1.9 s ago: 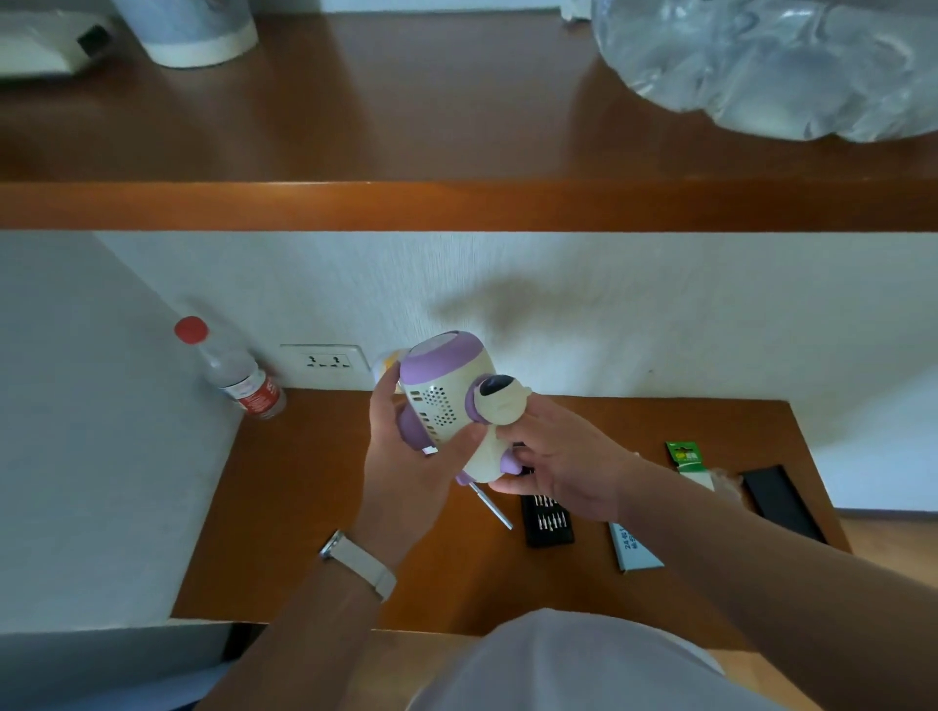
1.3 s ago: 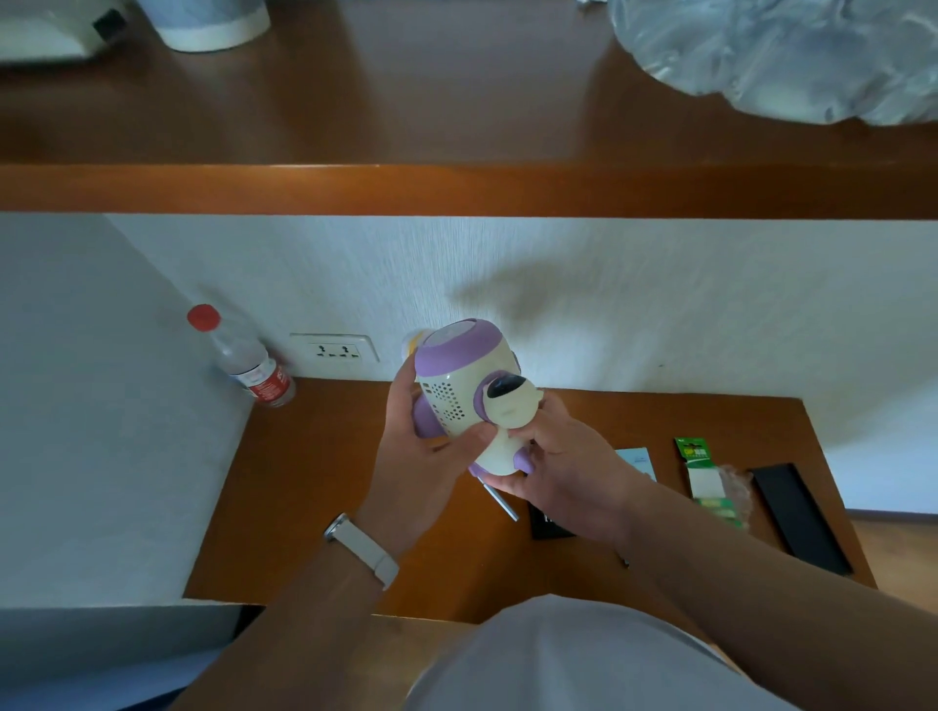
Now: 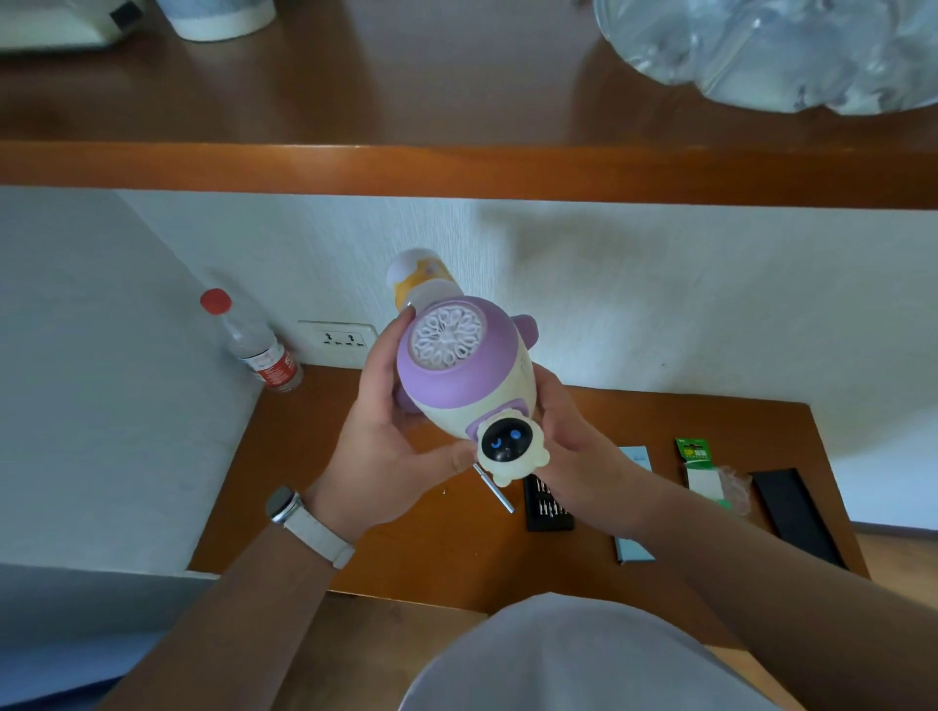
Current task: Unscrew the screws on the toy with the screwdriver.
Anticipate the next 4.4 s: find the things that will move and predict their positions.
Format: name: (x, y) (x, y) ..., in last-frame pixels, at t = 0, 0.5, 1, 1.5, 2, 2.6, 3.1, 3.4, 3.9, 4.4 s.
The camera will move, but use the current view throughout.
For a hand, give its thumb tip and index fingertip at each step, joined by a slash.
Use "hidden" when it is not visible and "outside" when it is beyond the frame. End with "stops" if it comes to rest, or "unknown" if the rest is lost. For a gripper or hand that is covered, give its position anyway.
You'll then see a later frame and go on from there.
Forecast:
purple and white bubble toy: (465, 368) (455, 352) (459, 347) (457, 351) (459, 359) (444, 349) (448, 347) (450, 354) (453, 365) (420, 340)
left hand: (479, 443)/(416, 317) (479, 419)/(409, 297) (480, 415)/(410, 299) (482, 418)/(413, 302) (479, 424)/(411, 310) (473, 416)/(400, 300) (470, 413)/(399, 307) (474, 422)/(401, 317) (480, 425)/(402, 317) (448, 404)/(368, 297)
right hand: (478, 421)/(490, 355) (464, 420)/(481, 349) (479, 403)/(482, 354) (482, 409)/(483, 361) (472, 432)/(483, 375) (459, 433)/(451, 362) (477, 395)/(476, 352) (482, 416)/(476, 372) (476, 418)/(465, 378) (450, 405)/(430, 355)

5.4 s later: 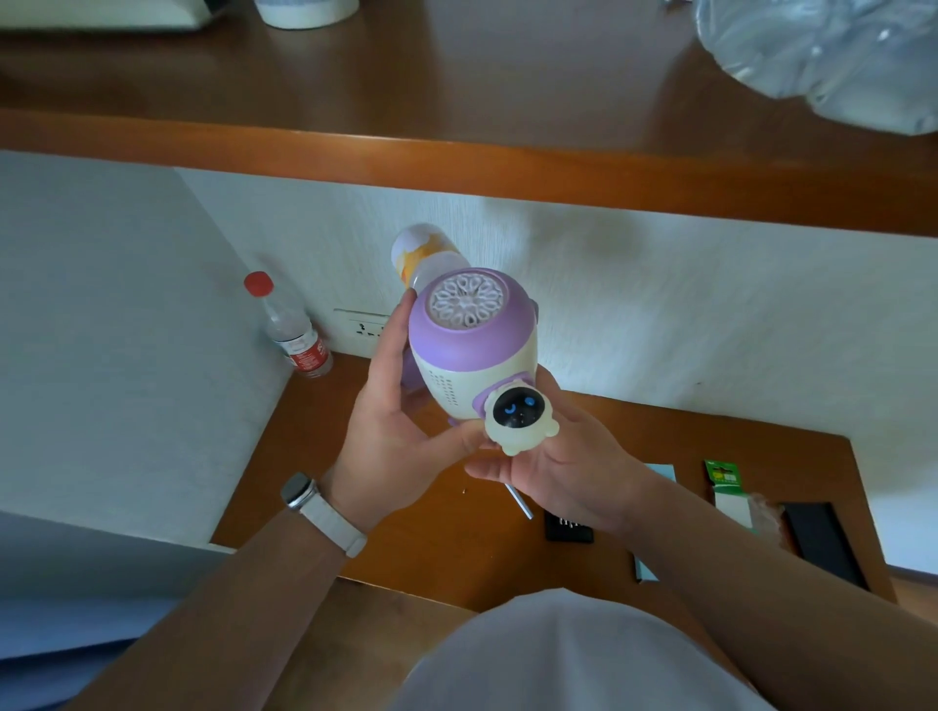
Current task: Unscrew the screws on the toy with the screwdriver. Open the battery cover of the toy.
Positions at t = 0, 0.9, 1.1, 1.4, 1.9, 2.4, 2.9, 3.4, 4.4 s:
purple and white bubble toy: (472, 342) (446, 372) (460, 378) (501, 394) (533, 398) (479, 385) (341, 349) (334, 387) (331, 419)
small white battery cover with purple fin: hidden (486, 421) (498, 430) (541, 445) (595, 438) (541, 425) (394, 371) (433, 440) (459, 453)
bunch of green and gold batteries: hidden hidden hidden hidden hidden hidden (373, 387) (353, 415) (350, 448)
left hand: (491, 410)/(418, 295) (465, 390)/(405, 325) (478, 397)/(411, 330) (528, 407)/(448, 343) (566, 402)/(500, 357) (521, 388)/(469, 357) (357, 357)/(338, 314) (340, 390)/(338, 363) (331, 420)/(325, 396)
right hand: (491, 397)/(471, 372) (549, 401)/(530, 417) (548, 408)/(533, 418) (557, 417)/(553, 425) (582, 451)/(581, 411) (517, 444)/(533, 398) (377, 387)/(399, 351) (426, 445)/(428, 436) (458, 458)/(463, 456)

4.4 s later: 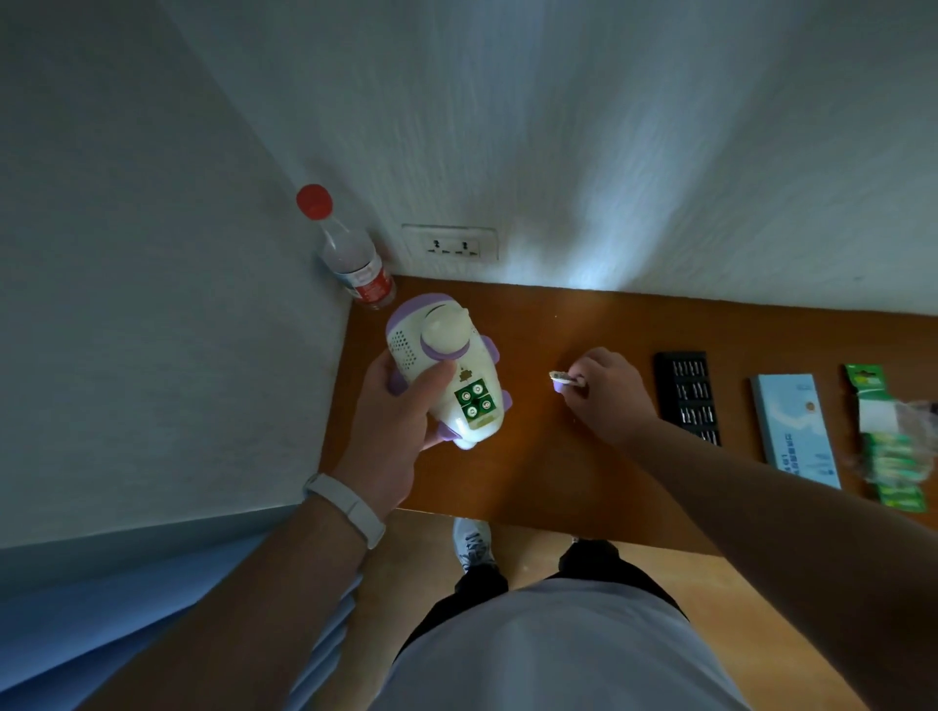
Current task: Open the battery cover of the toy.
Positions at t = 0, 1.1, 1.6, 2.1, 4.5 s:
purple and white bubble toy: (446, 368) (570, 285) (587, 266) (596, 283) (645, 287)
bunch of green and gold batteries: (475, 400) (602, 348) hidden hidden hidden
left hand: (450, 371)/(429, 340) (592, 307)/(546, 229) (628, 323)/(554, 180) (621, 349)/(547, 218) (634, 355)/(620, 226)
right hand: (566, 387)/(570, 383) (626, 366)/(628, 338) (589, 349)/(596, 317) (594, 319)/(551, 303) (612, 305)/(577, 309)

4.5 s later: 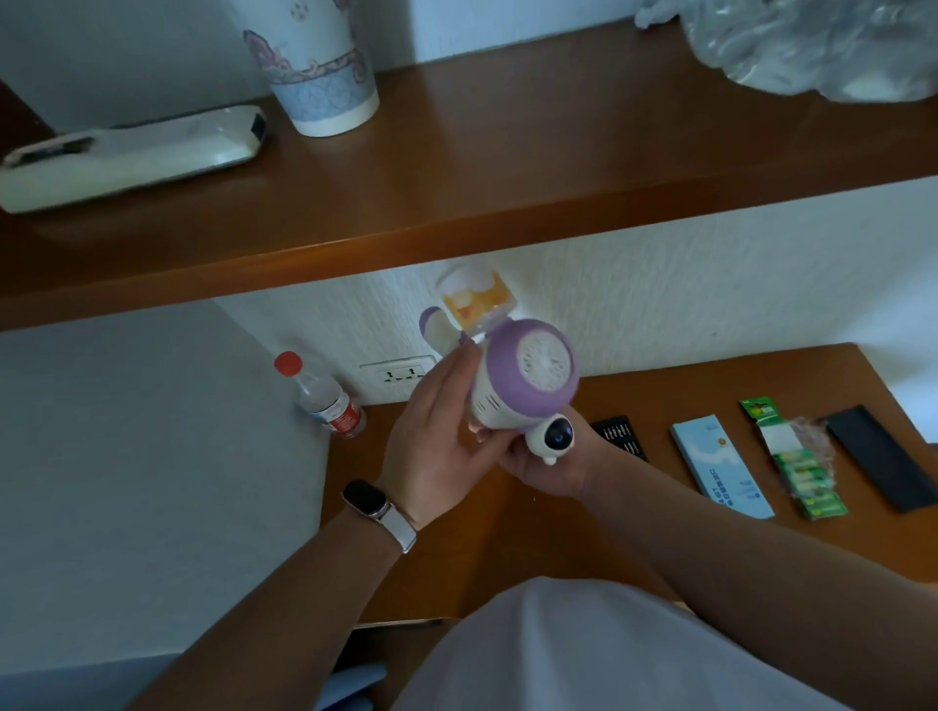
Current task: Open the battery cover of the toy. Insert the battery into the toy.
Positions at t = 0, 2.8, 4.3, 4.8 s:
purple and white bubble toy: (516, 375) (504, 383) (448, 461) (440, 463)
left hand: (514, 423)/(477, 342) (505, 435)/(465, 356) (438, 464)/(440, 458) (430, 461)/(426, 460)
right hand: (506, 392)/(482, 400) (509, 409)/(494, 410) (550, 474)/(538, 478) (535, 475)/(520, 479)

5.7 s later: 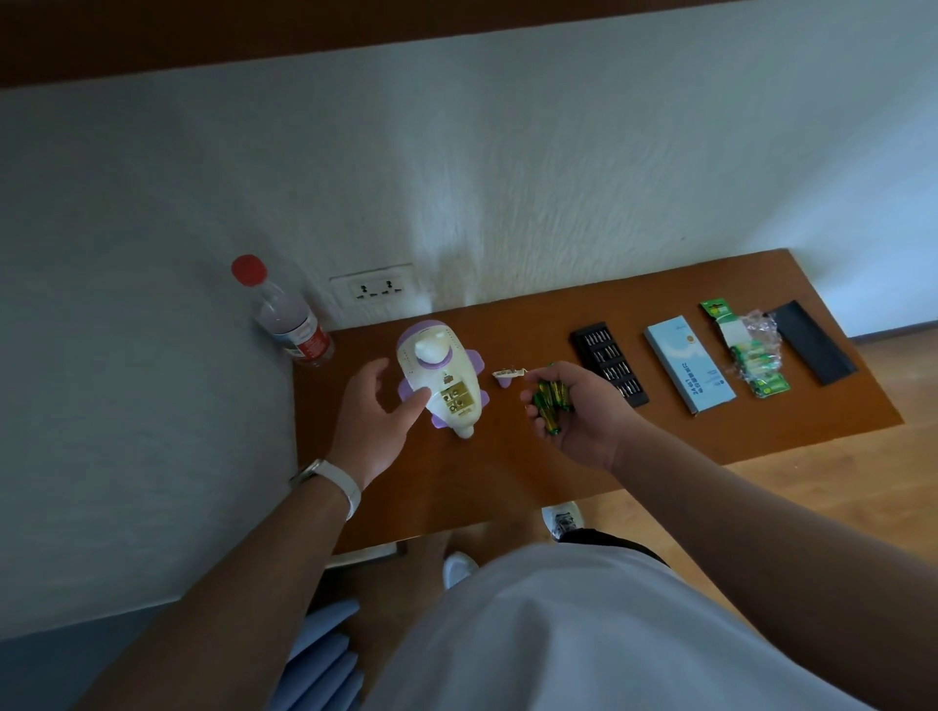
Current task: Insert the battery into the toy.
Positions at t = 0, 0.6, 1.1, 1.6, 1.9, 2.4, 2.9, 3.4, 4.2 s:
bunch of green and gold batteries: (551, 403) (577, 403) (708, 385) (833, 379) (859, 376) (870, 369) (886, 309) (885, 280) outside
light blue cardboard box: (689, 364) (689, 364) (689, 364) (689, 364) (689, 364) (692, 358) (838, 277) (922, 210) outside
left hand: (425, 389)/(388, 358) (496, 419)/(485, 364) (620, 392)/(607, 351) (712, 387)/(704, 352) (684, 385)/(721, 354) (706, 397)/(739, 366) (868, 307)/(854, 238) outside/(924, 164) outside
right hand: (536, 380)/(521, 384) (568, 368)/(549, 382) (696, 349)/(683, 362) (816, 351)/(808, 360) (848, 345)/(838, 356) (862, 338)/(849, 347) (873, 277)/(857, 288) (866, 242)/(852, 268) outside/(907, 224)

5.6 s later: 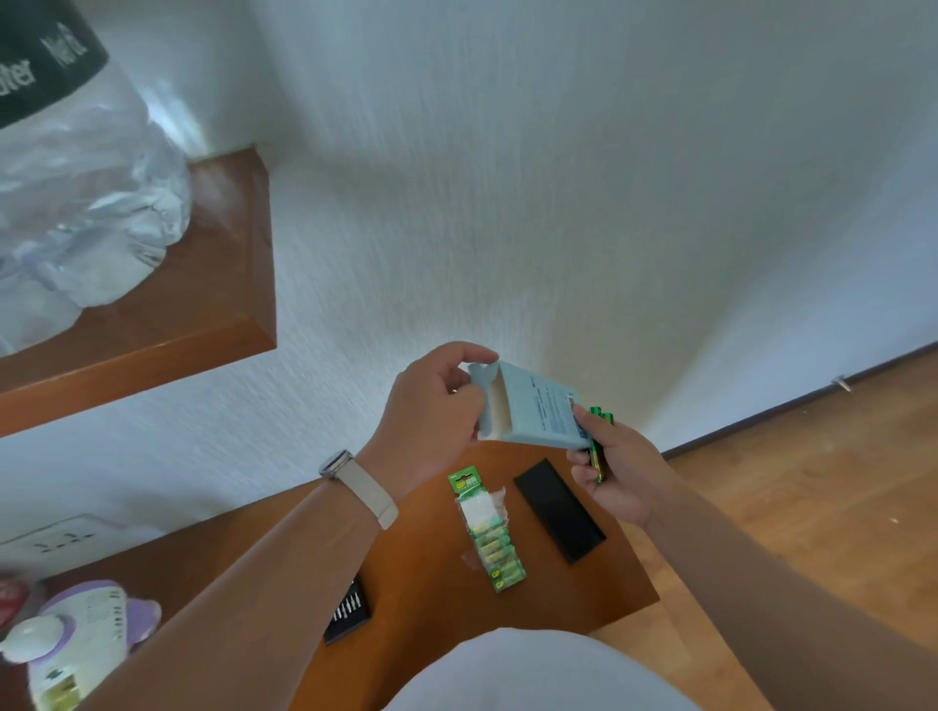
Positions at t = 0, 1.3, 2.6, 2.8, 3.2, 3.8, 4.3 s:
bunch of green and gold batteries: (599, 446) (556, 470) (520, 451) (515, 453) (511, 457) stops
light blue cardboard box: (531, 408) (512, 399) (475, 465) (474, 470) (483, 474) stops
left hand: (467, 387)/(499, 364) (548, 423)/(481, 346) (500, 498)/(472, 424) (495, 501)/(473, 429) (502, 502)/(483, 429) (502, 490)/(476, 423) (509, 501)/(483, 430)
right hand: (570, 413)/(551, 418) (534, 430)/(513, 443) (500, 459)/(497, 447) (492, 461)/(497, 452) (507, 444)/(506, 459) (487, 446)/(493, 470) (490, 441)/(499, 466)

